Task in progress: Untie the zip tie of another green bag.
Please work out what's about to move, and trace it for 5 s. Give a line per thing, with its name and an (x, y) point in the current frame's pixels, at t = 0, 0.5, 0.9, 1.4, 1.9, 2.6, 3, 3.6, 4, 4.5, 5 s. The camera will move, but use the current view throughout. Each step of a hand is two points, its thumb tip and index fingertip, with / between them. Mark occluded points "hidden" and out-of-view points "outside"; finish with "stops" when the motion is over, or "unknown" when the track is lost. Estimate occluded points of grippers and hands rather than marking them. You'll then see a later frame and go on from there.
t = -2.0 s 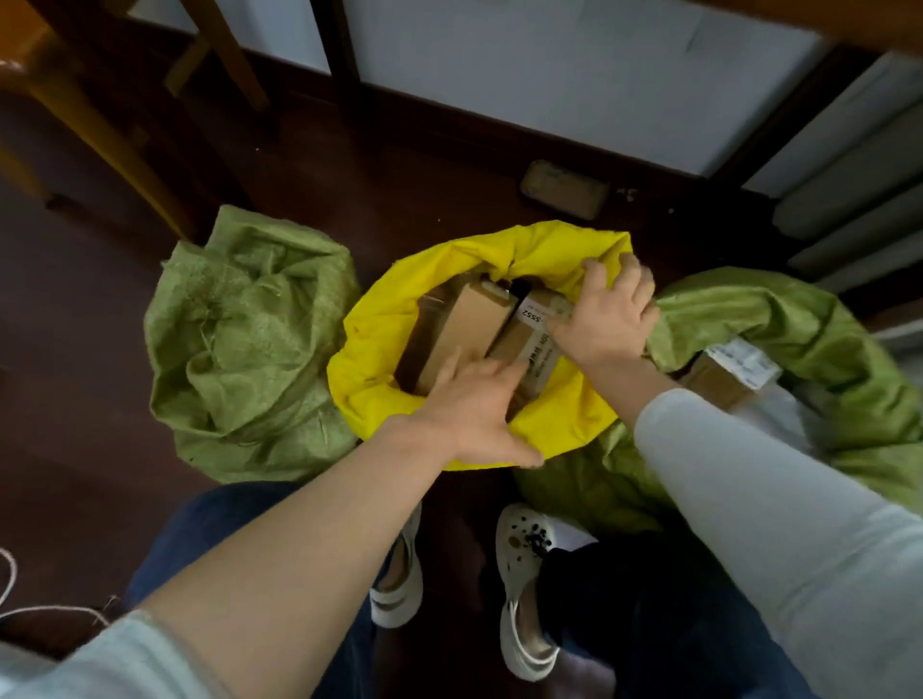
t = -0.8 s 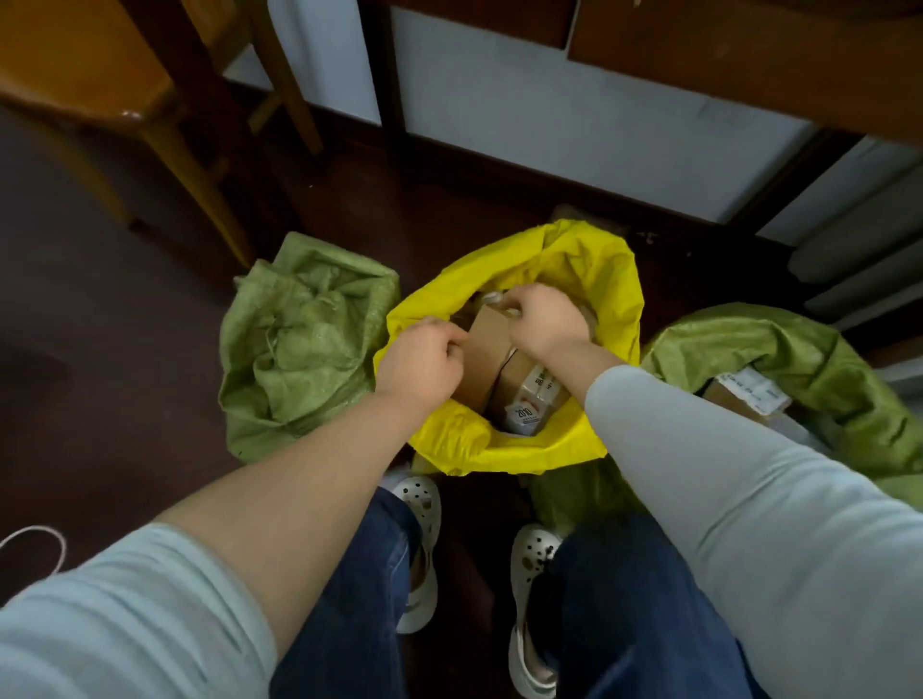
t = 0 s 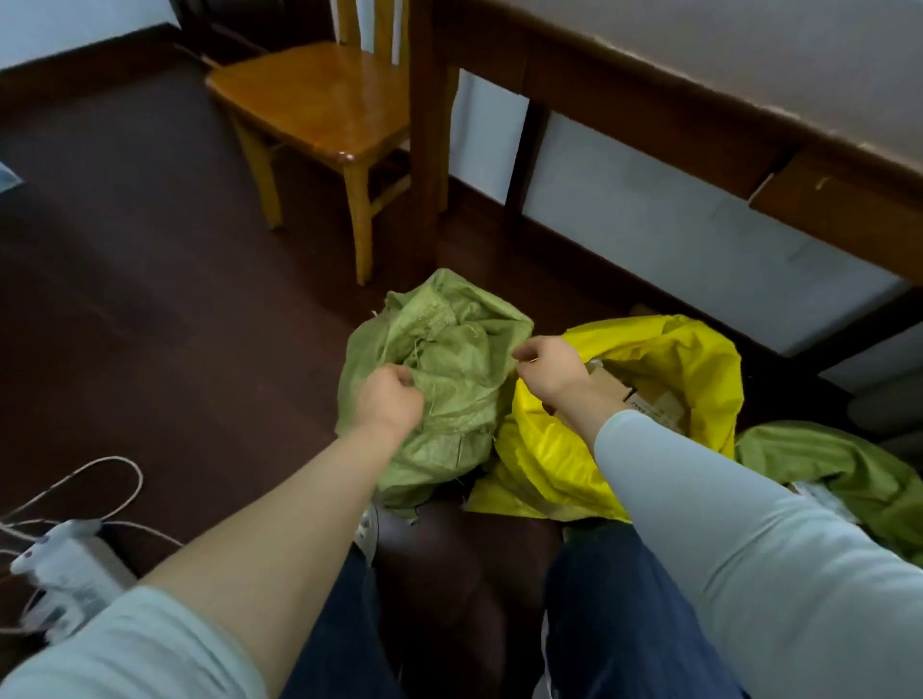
green woven bag: (433, 382) (428, 369) (419, 366) (437, 388) (433, 395) (429, 395) (430, 395) (427, 374) (422, 370) (404, 362) (412, 367)
white zip tie: hidden hidden (451, 361) (451, 361) (451, 361) (451, 361) (451, 361) (451, 361) (442, 340) (453, 335) (465, 351)
left hand: (406, 387)/(405, 366) (436, 350)/(400, 319) (402, 336)/(402, 310) (416, 277)/(406, 280) (432, 432)/(459, 390) (435, 376)/(436, 357) (432, 349)/(435, 332) (381, 325)/(390, 291) (392, 298)/(342, 267) (455, 355)/(451, 322) (463, 357)/(460, 359)
right hand: (527, 366)/(513, 354) (485, 338)/(529, 311) (448, 296)/(447, 299) (462, 367)/(435, 357) (448, 354)/(467, 364) (441, 399)/(450, 372) (431, 400)/(431, 393) (455, 362)/(466, 338) (444, 337)/(444, 335) (459, 331)/(457, 334) (466, 345)/(467, 348)

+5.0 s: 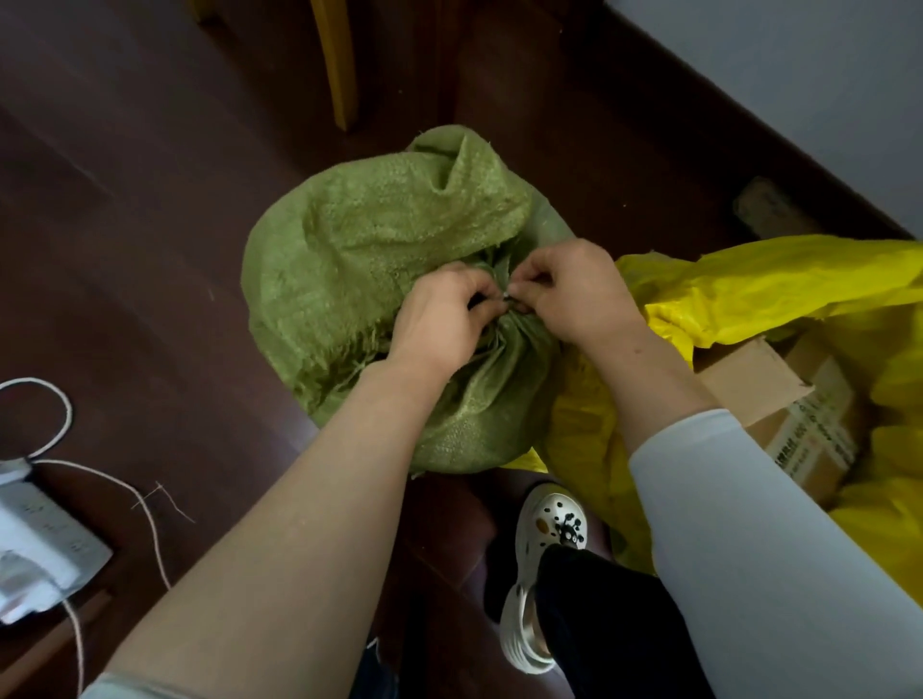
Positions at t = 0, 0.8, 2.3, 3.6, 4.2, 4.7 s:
white zip tie: (506, 295) (511, 316) (499, 306) (487, 307) (488, 305) (492, 293)
left hand: (501, 299)/(495, 299) (506, 327)/(500, 318) (490, 305)/(494, 305) (488, 315)/(489, 304) (486, 308)/(490, 303) (485, 296)/(492, 291)
right hand: (508, 278)/(508, 279) (524, 324)/(518, 323) (501, 301)/(506, 299) (482, 291)/(479, 287) (491, 299)/(484, 300) (493, 295)/(493, 289)

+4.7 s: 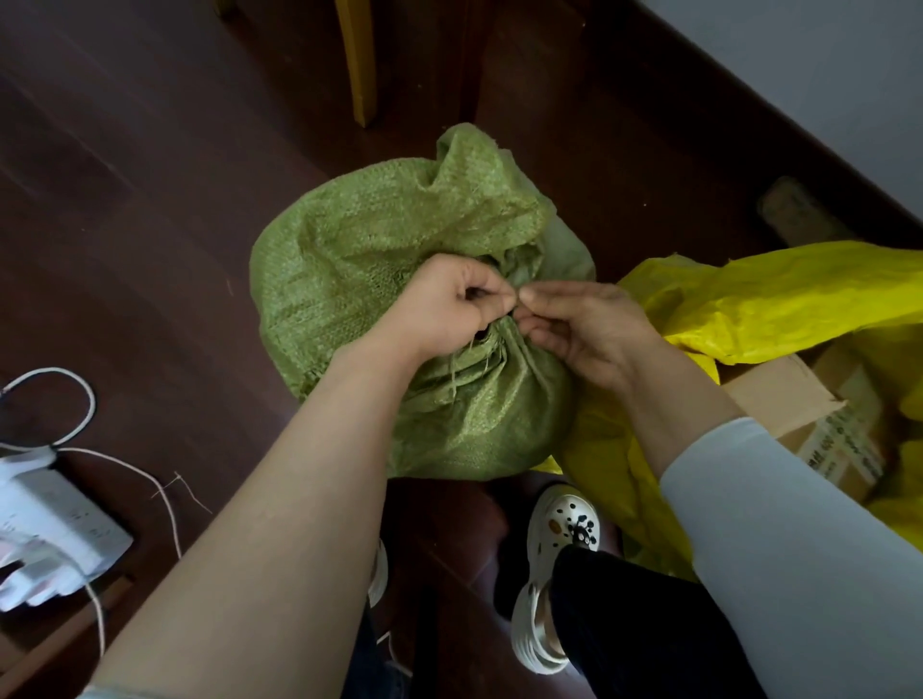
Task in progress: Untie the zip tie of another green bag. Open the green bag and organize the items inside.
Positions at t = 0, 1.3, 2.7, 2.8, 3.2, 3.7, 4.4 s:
green woven bag: (418, 300) (420, 273) hidden hidden hidden hidden (417, 414)
white zip tie: (516, 297) (536, 255) hidden hidden hidden hidden hidden
left hand: (509, 300)/(516, 294) (514, 281)/(501, 236) unknown
right hand: (517, 299)/(517, 292) (578, 247)/(566, 240) unknown

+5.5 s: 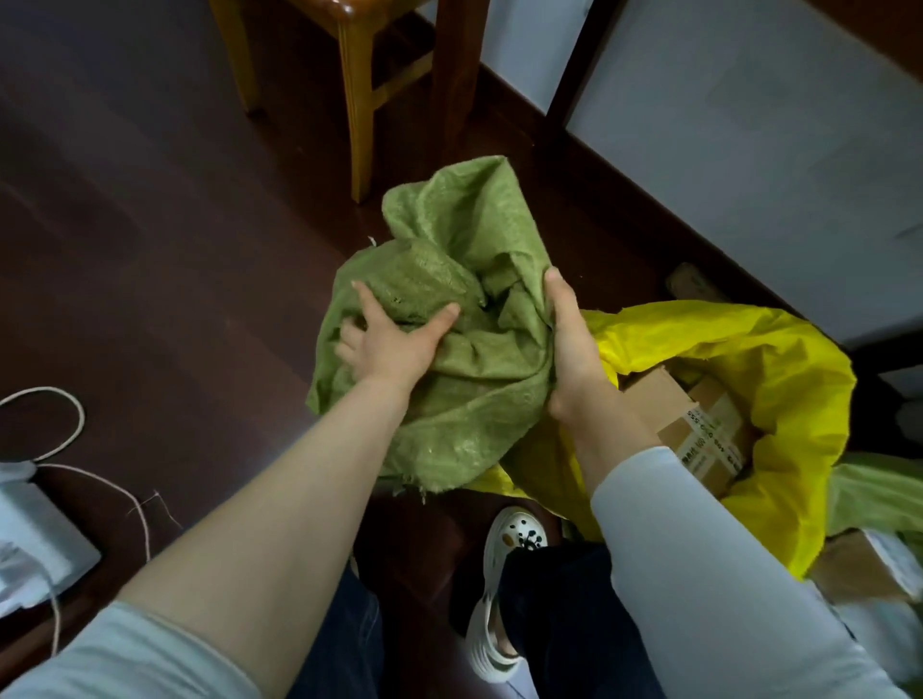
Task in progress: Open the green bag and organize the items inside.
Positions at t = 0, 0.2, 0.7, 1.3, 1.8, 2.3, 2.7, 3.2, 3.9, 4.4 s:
green woven bag: (440, 331) (461, 321) (470, 307) (442, 353) (449, 348) (433, 325) (449, 318) (471, 330) (456, 292) (457, 303)
left hand: (460, 300)/(354, 281) (422, 293)/(395, 291) (360, 259)/(416, 268) (286, 264)/(280, 302) (429, 328)/(412, 354) (374, 286)/(392, 267) (357, 293)/(352, 262) (387, 306)/(383, 255) (416, 302)/(361, 216) (412, 250)/(414, 274)
right hand: (532, 268)/(505, 306) (548, 272)/(546, 312) (478, 289)/(563, 235) (547, 281)/(535, 296) (521, 281)/(518, 302) (434, 288)/(467, 187) (553, 257)/(543, 252) (466, 281)/(458, 186) (503, 208)/(492, 203) (461, 206)/(488, 193)

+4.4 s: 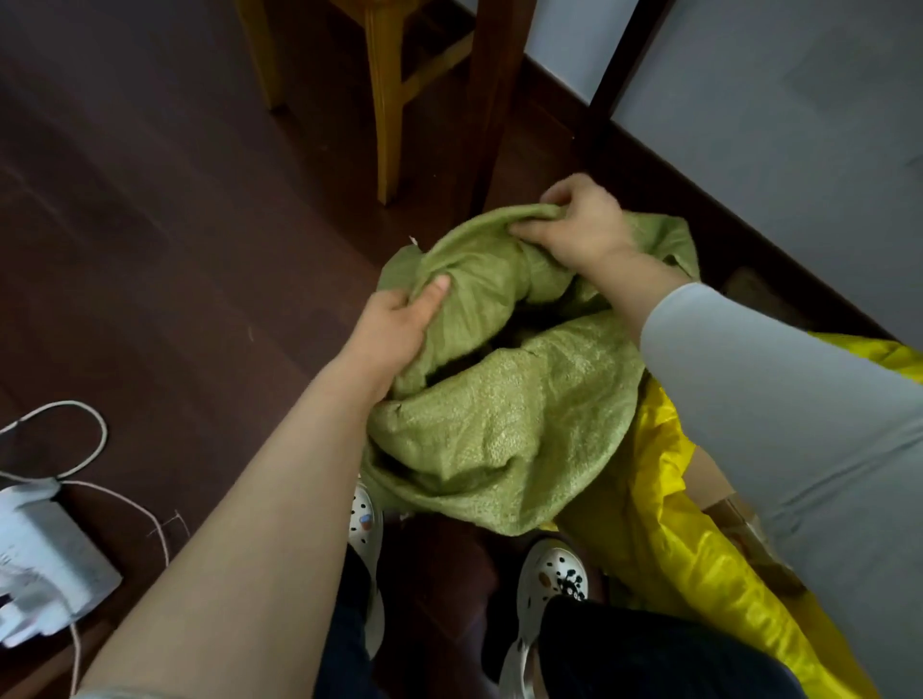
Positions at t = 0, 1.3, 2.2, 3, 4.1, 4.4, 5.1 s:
green woven bag: (512, 360) (438, 330) (439, 325) (439, 348) (445, 369) (471, 377) (474, 407)
left hand: (450, 276)/(451, 302) (345, 359)/(382, 380) (319, 330)/(412, 348) (494, 270)/(556, 199) (509, 315)/(476, 233) (504, 248)/(471, 263) (450, 360)/(419, 281)
right hand: (507, 222)/(537, 204) (493, 373)/(488, 368) (558, 317)/(577, 347) (569, 388)/(548, 344) (590, 302)/(589, 333) (621, 323)/(652, 289) (578, 302)/(579, 316)

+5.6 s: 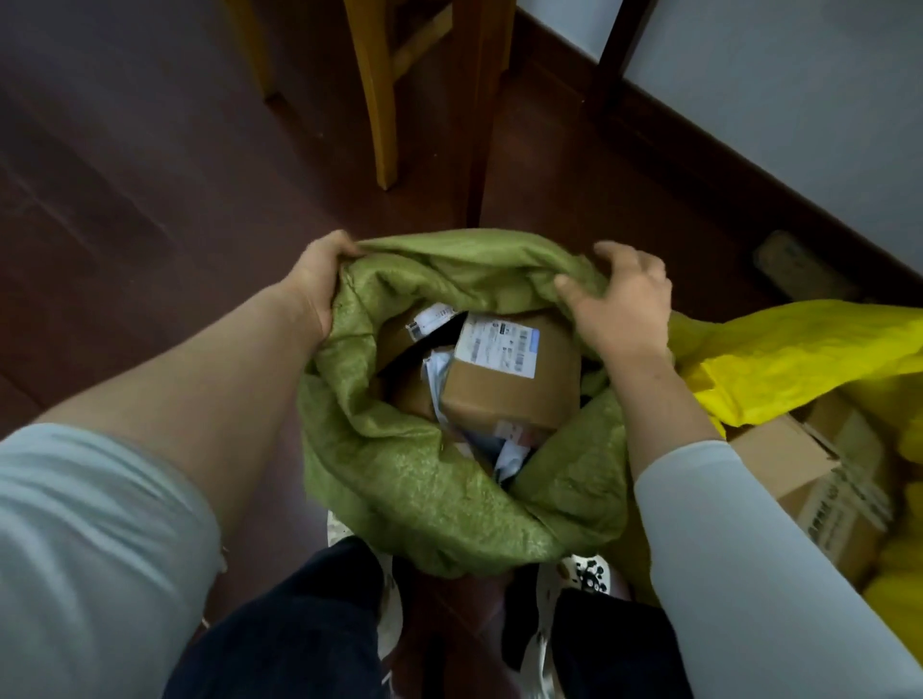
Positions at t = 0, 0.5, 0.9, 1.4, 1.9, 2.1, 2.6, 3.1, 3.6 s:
green woven bag: (464, 396) (472, 390) (464, 375) (459, 378) (482, 294) (481, 332) (495, 341) (501, 328) (503, 325)
left hand: (373, 257)/(398, 275) (373, 327)/(257, 355) (299, 405)/(327, 378) (371, 357)/(291, 386) (337, 239)/(363, 280) (344, 296)/(335, 319) (462, 466)/(454, 403) (389, 358)/(396, 263) (523, 471)/(499, 336)
right hand: (557, 277)/(591, 250) (436, 497)/(441, 410) (476, 380)/(462, 385) (552, 331)/(637, 256) (673, 246)/(649, 229) (646, 277)/(642, 258) (597, 421)/(577, 298) (570, 308)/(600, 237) (624, 392)/(618, 372)

